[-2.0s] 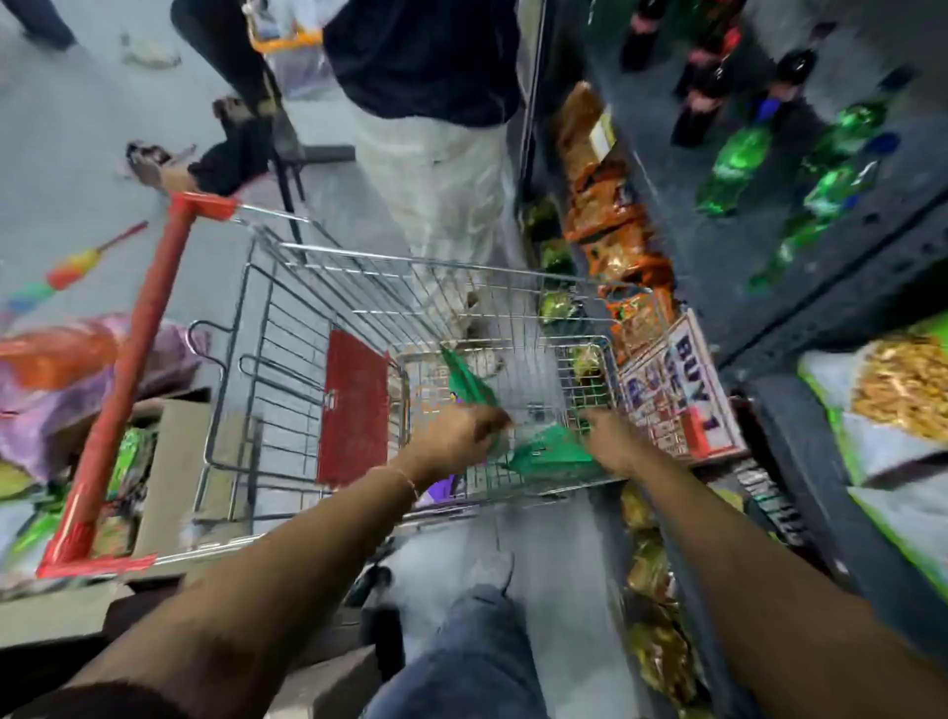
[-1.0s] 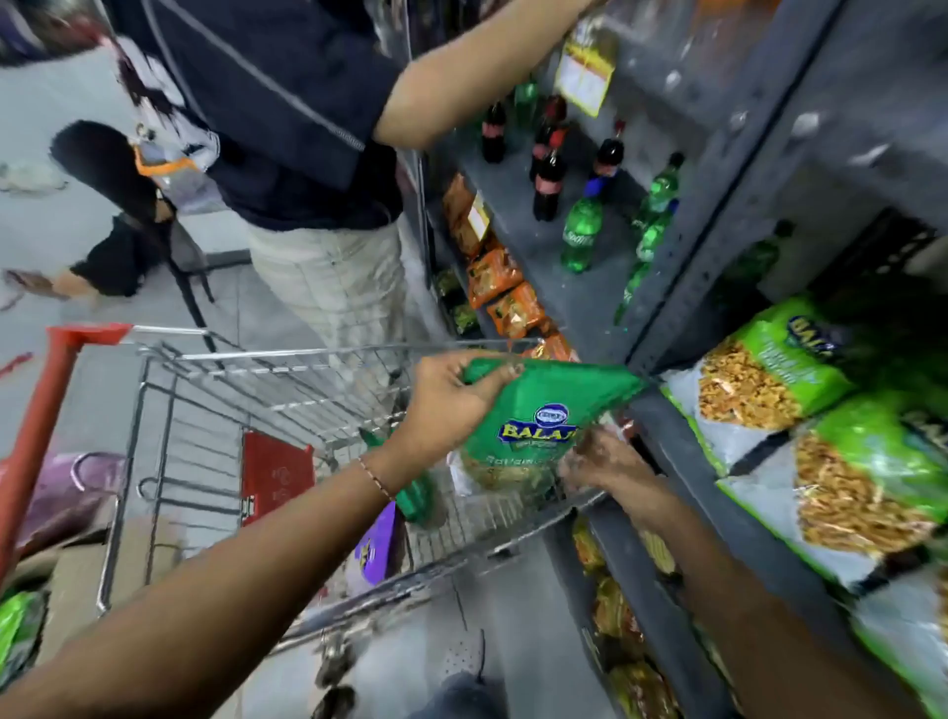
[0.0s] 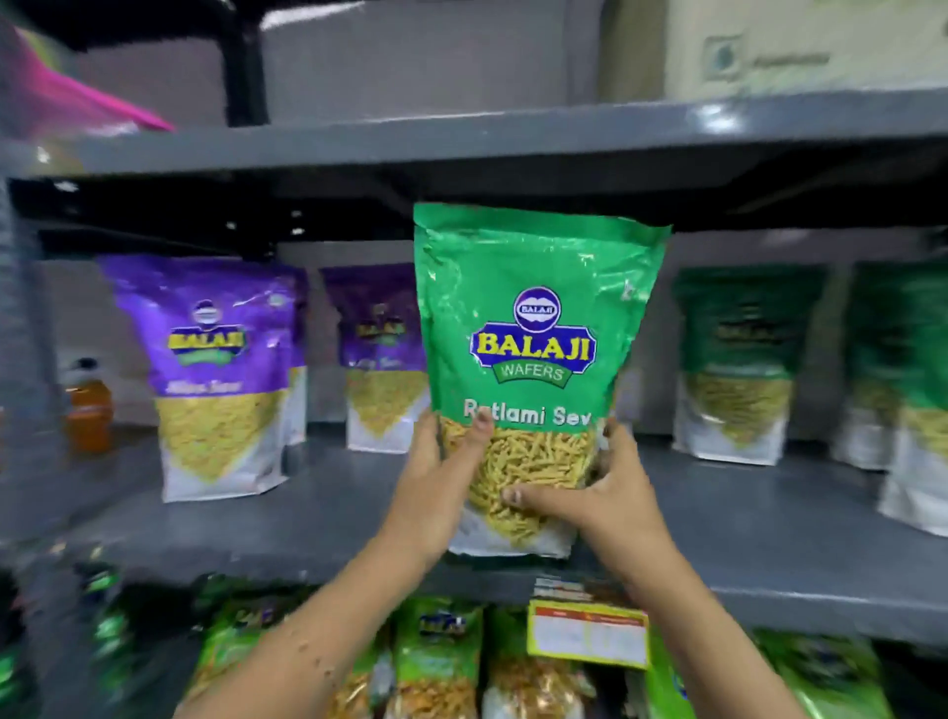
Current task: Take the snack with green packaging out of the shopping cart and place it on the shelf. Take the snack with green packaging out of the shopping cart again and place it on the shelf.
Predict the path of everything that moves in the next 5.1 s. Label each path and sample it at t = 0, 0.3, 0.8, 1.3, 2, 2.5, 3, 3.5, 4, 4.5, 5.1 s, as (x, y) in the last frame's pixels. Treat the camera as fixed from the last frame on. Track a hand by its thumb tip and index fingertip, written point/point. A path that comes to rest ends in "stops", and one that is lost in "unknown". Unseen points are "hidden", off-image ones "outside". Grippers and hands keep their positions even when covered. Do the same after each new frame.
green Balaji Ratlami Sev pouch: (526, 385) (670, 388) (726, 385) (708, 408) stops
green Balaji Ratlami Sev pouch: outside outside outside outside outside outside outside outside (331, 357) (526, 386) (535, 384)
left hand: (495, 415)/(481, 396) (653, 411)/(634, 407) (718, 400)/(686, 405) (641, 371)/(623, 384) outside outside outside outside (346, 529)/(317, 468) (535, 484)/(507, 420) (450, 455)/(424, 408)
right hand: (512, 511)/(565, 434) (670, 487)/(720, 422) (731, 476)/(788, 399) (739, 432)/(839, 372) outside outside outside outside (354, 521)/(395, 414) (540, 475)/(573, 417) (534, 447)/(580, 388)

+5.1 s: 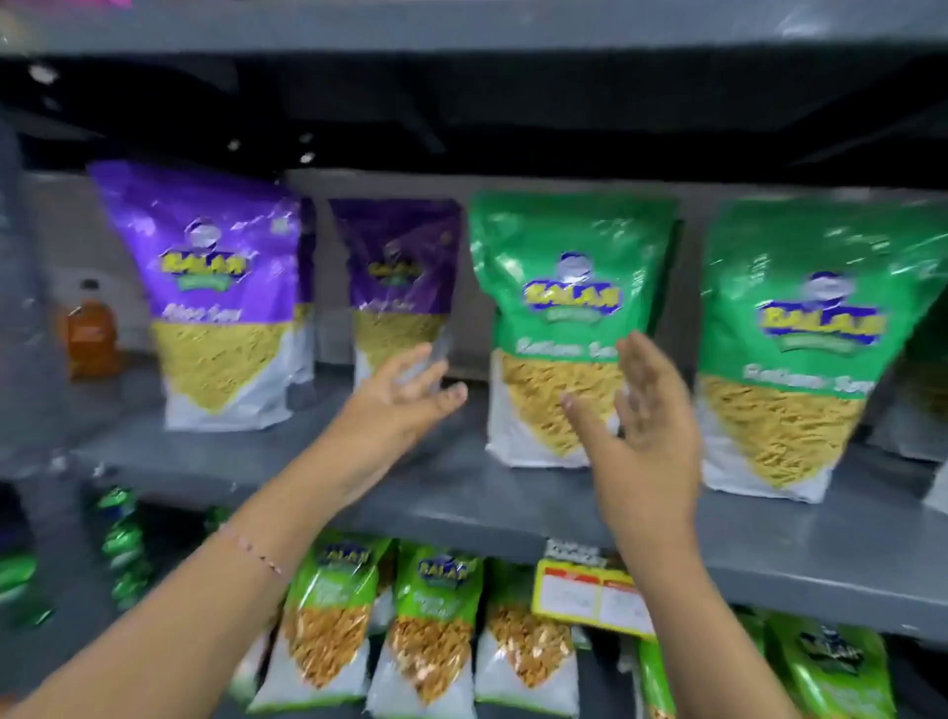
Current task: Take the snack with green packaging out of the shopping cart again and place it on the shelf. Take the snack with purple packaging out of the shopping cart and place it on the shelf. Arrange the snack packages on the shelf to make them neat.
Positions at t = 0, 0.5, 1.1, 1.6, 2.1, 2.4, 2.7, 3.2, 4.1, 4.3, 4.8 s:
green Balaji Ratlami Sev pouch: (807, 348) (807, 348) (807, 348) (807, 348) (807, 348) (807, 348) (807, 348) (807, 348) (807, 348) (790, 354) (829, 360)
purple Balaji Aloo Sev pouch: outside outside outside outside outside (34, 325) (277, 291) (346, 313) stops
left hand: (466, 401)/(441, 350) outside outside outside outside (6, 465)/(31, 398) (255, 362)/(256, 339) (329, 369)/(317, 335) (683, 420)/(656, 390) (730, 412)/(684, 403) (806, 433)/(803, 452)
right hand: (561, 400)/(620, 339) outside outside outside outside (98, 517)/(142, 415) (311, 429)/(346, 354) (347, 412)/(406, 357) (855, 414)/(908, 396) (797, 451)/(838, 416) (839, 455)/(879, 409)

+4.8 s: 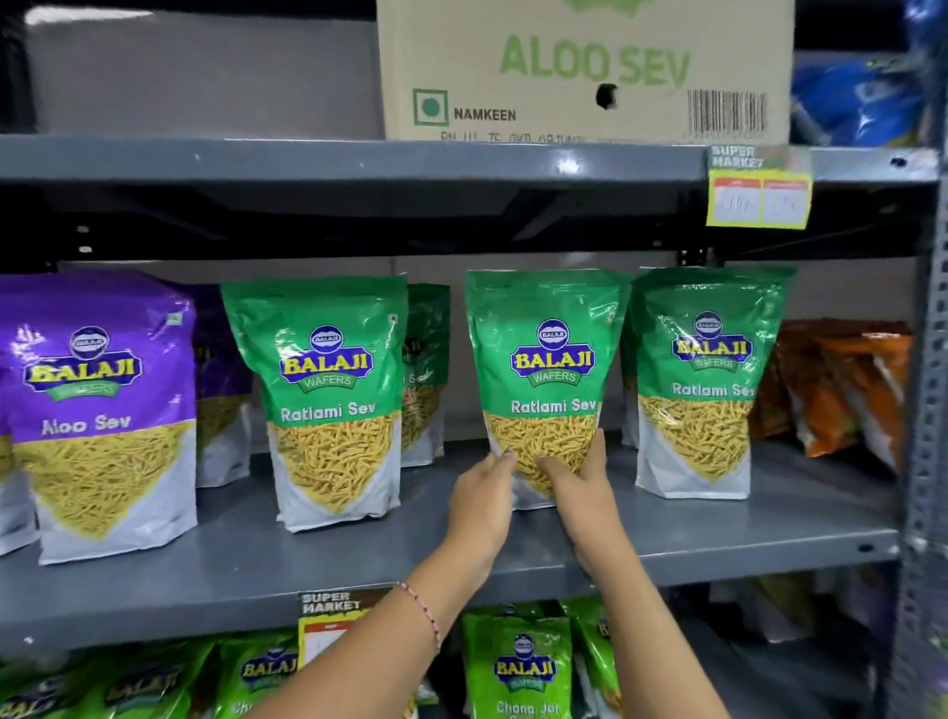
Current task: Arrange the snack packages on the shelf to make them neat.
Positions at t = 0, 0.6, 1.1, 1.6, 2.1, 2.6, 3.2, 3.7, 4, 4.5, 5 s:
green Balaji Ratlami Sev pouch: (329, 400) (329, 400) (352, 400) (381, 399) (382, 400) (382, 400) (382, 400) (382, 400) (377, 399) stops
purple Balaji Aloo Sev pouch: (101, 415) (101, 415) (101, 415) (101, 415) (101, 415) (113, 414) (135, 410) (123, 408) stops
left hand: (510, 451)/(522, 465) (349, 430)/(302, 393) (315, 454)/(332, 439) (348, 456)/(357, 445) (269, 447)/(225, 426) (59, 487)/(64, 473) (99, 486)/(91, 476) (200, 481)/(180, 437) (342, 469)/(342, 454) (350, 461)/(316, 433) (368, 457)/(323, 433)
right hand: (542, 463)/(568, 422) (470, 462)/(483, 425) (375, 482)/(405, 445) (396, 476)/(434, 441) (393, 465)/(435, 429) (88, 537)/(172, 463) (120, 530)/(183, 459) (406, 469)/(420, 437) (398, 489)/(440, 440) (510, 445)/(597, 408) (500, 477)/(615, 405)

